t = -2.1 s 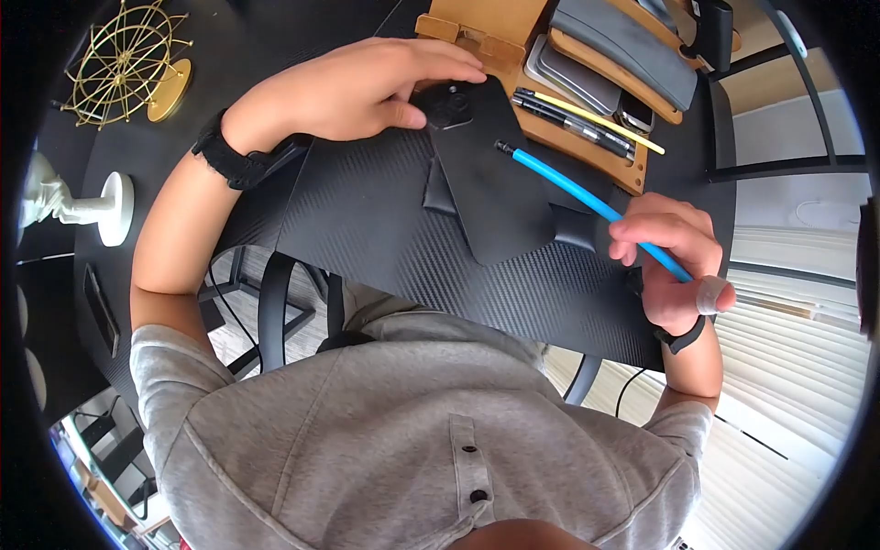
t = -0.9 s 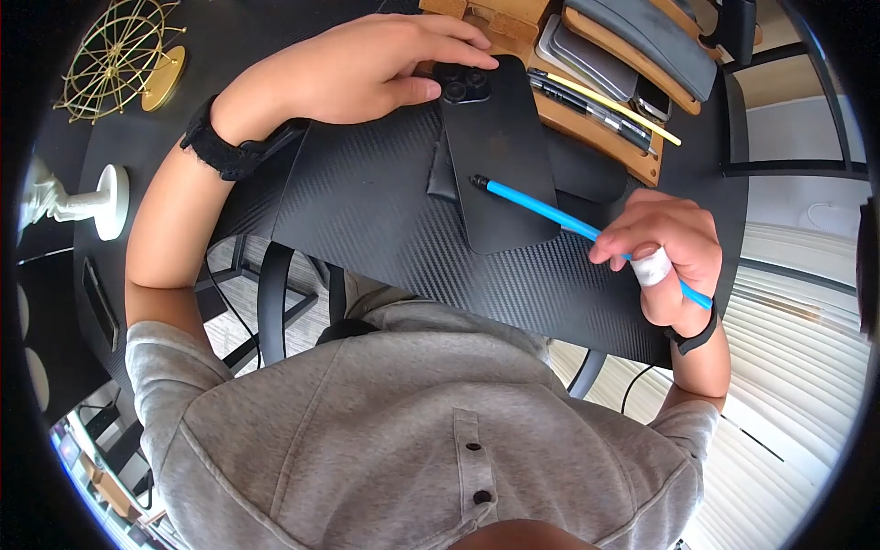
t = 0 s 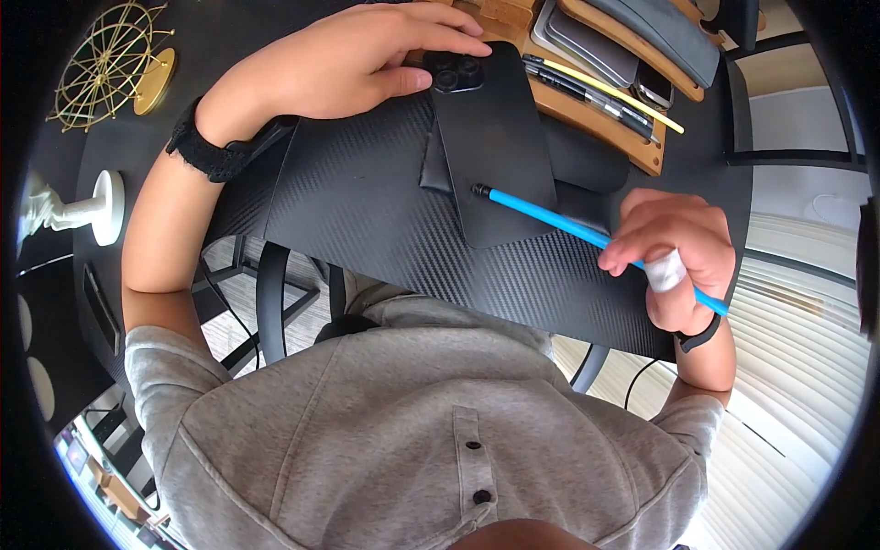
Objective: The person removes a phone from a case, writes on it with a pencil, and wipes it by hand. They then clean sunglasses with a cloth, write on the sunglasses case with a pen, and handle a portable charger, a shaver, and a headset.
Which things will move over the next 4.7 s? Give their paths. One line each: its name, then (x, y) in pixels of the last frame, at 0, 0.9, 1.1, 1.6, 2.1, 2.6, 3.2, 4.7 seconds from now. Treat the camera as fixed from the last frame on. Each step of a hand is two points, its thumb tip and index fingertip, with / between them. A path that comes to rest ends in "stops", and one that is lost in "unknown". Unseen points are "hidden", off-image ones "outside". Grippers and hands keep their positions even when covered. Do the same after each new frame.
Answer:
blue pencil: (610, 243) (626, 210) (617, 212) (622, 216) (626, 221) (631, 222) (628, 233) (647, 239)
left hand: (407, 73)/(479, 47) (413, 77)/(486, 51) (415, 75)/(488, 51) (415, 75)/(491, 51) (415, 77)/(489, 54) (415, 76)/(490, 53) (414, 76)/(486, 52) (422, 84)/(488, 54)
right hand: (633, 250)/(613, 252) (671, 227)/(631, 228) (654, 221)/(619, 226) (652, 225)/(626, 231) (659, 225)/(632, 236) (665, 232)/(636, 241) (665, 242)/(632, 247) (706, 265)/(653, 254)

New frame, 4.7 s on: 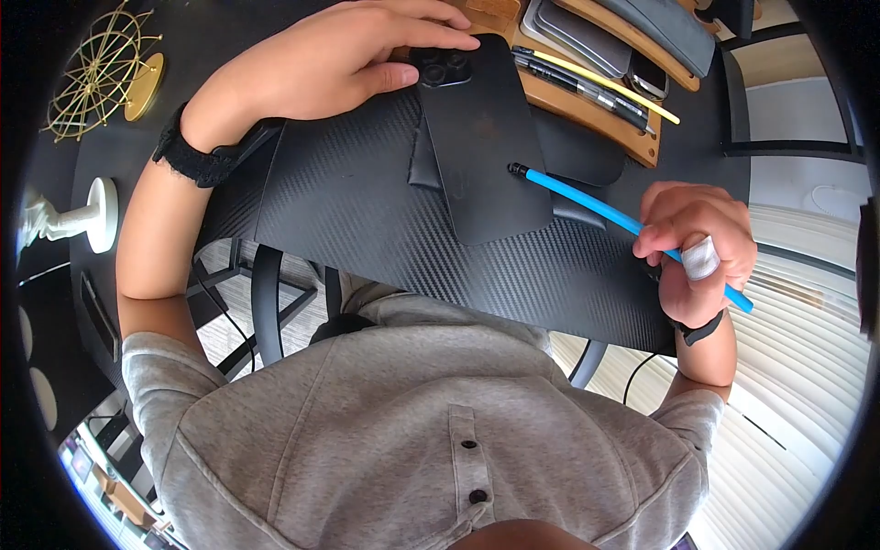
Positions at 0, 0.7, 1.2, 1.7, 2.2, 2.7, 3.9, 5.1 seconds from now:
blue pencil: (641, 228) (643, 199) (649, 221) (656, 220) (644, 197) (643, 187) (653, 194) (656, 214)
right hand: (703, 255)/(648, 244) (690, 205)/(645, 212) (687, 208)/(648, 225) (714, 213)/(661, 233) (695, 189)/(645, 206) (695, 176)/(641, 198) (699, 181)/(650, 202) (669, 197)/(648, 224)

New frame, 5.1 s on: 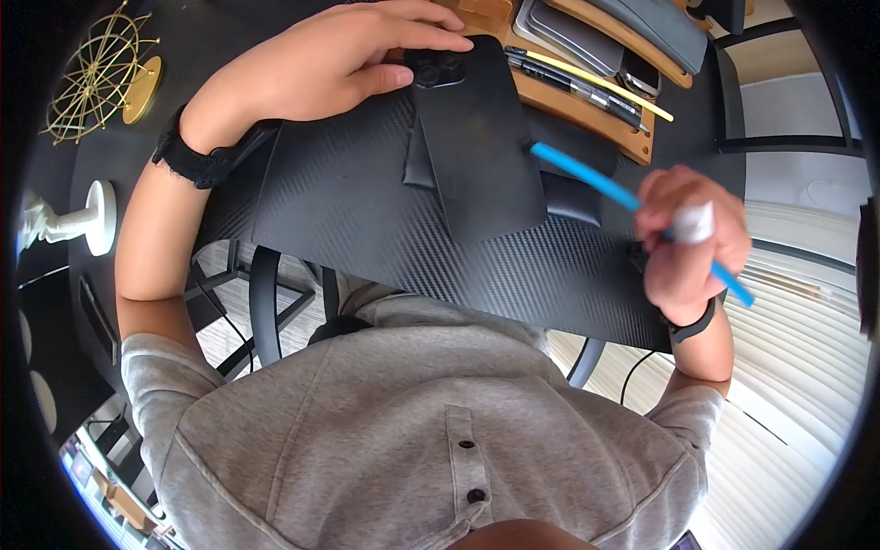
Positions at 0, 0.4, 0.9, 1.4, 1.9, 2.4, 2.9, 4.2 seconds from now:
black smartphone: (478, 135) (478, 135) (476, 133) (475, 136) (474, 132) (467, 135) (462, 145) (459, 144)
blue pencil: (649, 210) (665, 188) (633, 117) (608, 111) (600, 112) (596, 122) stops
left hand: (395, 70)/(466, 43) (390, 73)/(464, 45) (391, 67)/(467, 40) (389, 72)/(466, 45) (393, 72)/(464, 42) (408, 100)/(465, 42) (410, 107)/(465, 51) (408, 112)/(464, 52)
right hand: (662, 193)/(642, 220) (712, 197)/(675, 206) (640, 154)/(636, 133) (637, 146)/(618, 127) (636, 151)/(617, 132) (488, 306)/(446, 189) (498, 307)/(462, 186) (601, 150)/(589, 97)

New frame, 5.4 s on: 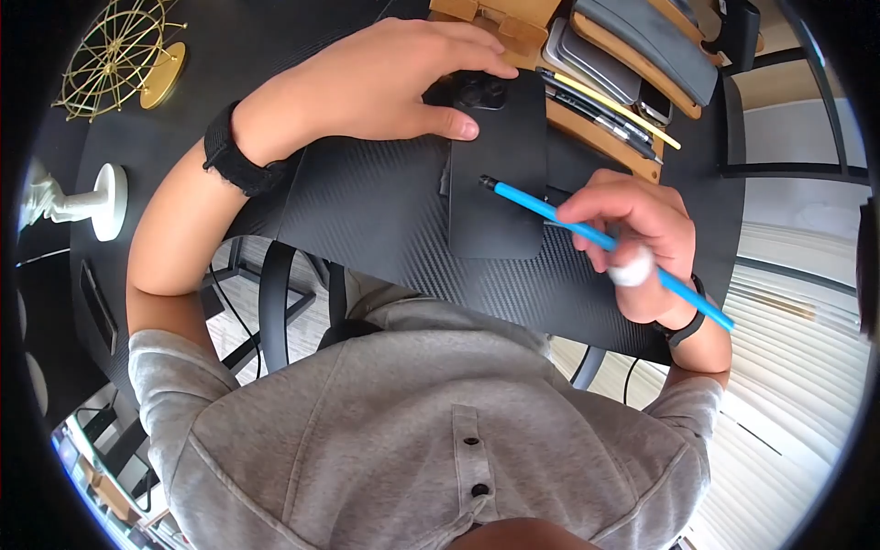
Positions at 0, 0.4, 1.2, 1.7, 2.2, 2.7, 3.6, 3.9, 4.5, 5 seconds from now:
blue pencil: (613, 243) (592, 230) (594, 224) (597, 236) (598, 239) (591, 252) (618, 245) (612, 238) (639, 245) (628, 237)
left hand: (458, 123)/(507, 66) (462, 126)/(513, 67) (462, 123)/(508, 67) (466, 129)/(511, 69) (466, 125)/(513, 67) (482, 134)/(515, 69) (482, 133)/(516, 71) unknown
right hand: (613, 259)/(563, 221) (581, 227)/(561, 216) (585, 218)/(576, 221) (585, 227)/(577, 233) (583, 232)/(578, 237) (580, 241)/(575, 249) (606, 231)/(595, 240) (602, 228)/(592, 234) (661, 226)/(626, 241) (627, 221)/(612, 236)

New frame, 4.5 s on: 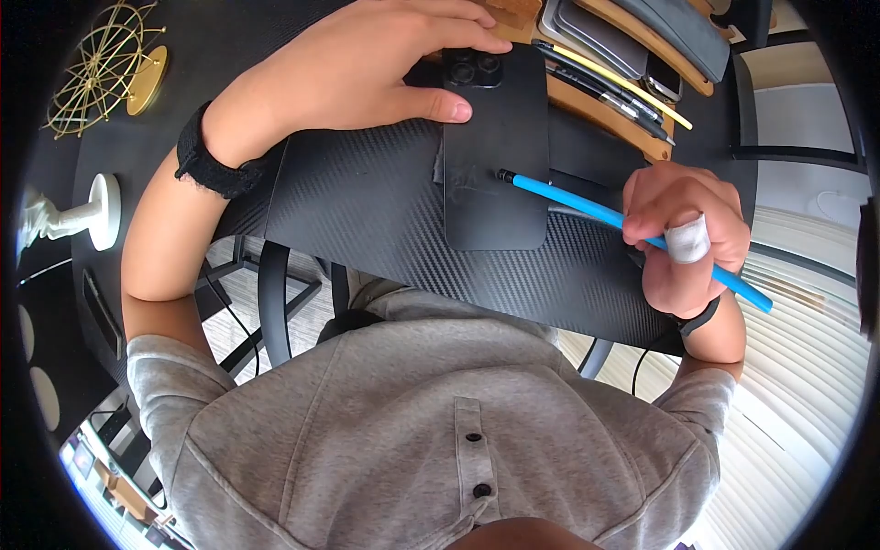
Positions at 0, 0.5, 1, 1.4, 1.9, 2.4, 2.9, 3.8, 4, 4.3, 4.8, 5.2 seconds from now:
blue pencil: (648, 232) (634, 222) (630, 228) (640, 207) (659, 230) (640, 228) (651, 220) (669, 213) (665, 220) (661, 234) (652, 239) (666, 237)
right hand: (672, 211)/(633, 227) (633, 204)/(616, 220) (629, 205)/(613, 225) (650, 179)/(623, 203) (676, 201)/(645, 227) (647, 198)/(632, 227) (670, 185)/(641, 212) (680, 180)/(654, 204) (673, 195)/(655, 216) (667, 201)/(651, 229) (685, 220)/(651, 237) (676, 212)/(658, 227)

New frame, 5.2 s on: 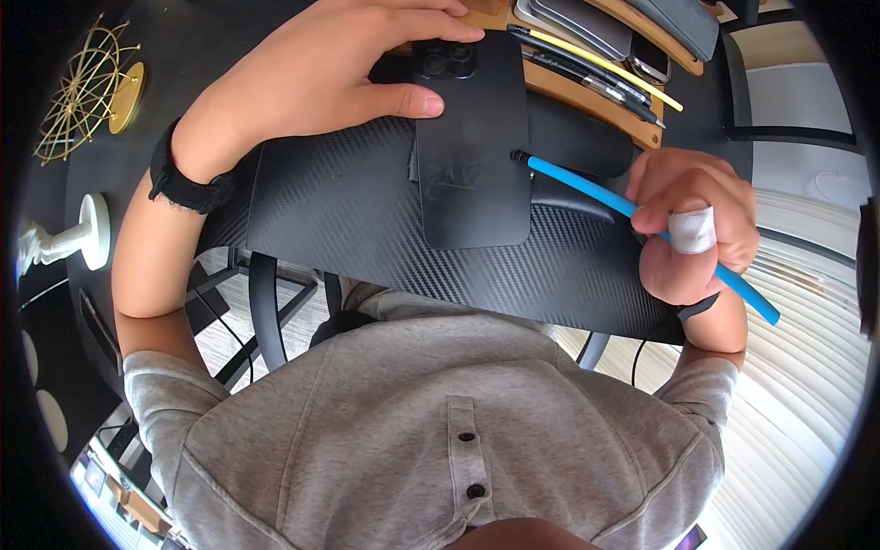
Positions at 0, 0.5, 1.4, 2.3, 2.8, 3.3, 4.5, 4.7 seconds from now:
black smartphone: (472, 136) (473, 136) (471, 135) (490, 137) (487, 134) (481, 151) (473, 154) (474, 150)
blue pencil: (656, 224) (654, 222) (693, 155) (612, 104) stops
left hand: (438, 106)/(473, 31) (445, 114)/(479, 31) (433, 115)/(468, 32) (445, 120)/(471, 42) (455, 119)/(488, 34) (448, 128)/(489, 45) (428, 117)/(485, 41) (435, 122)/(484, 42)
right hand: (664, 198)/(646, 214) (686, 204)/(651, 227) (668, 154)/(682, 136) (671, 165)/(650, 132) (572, 253)/(545, 149) (559, 294)/(527, 154) (535, 275)/(508, 152) (539, 234)/(519, 102)

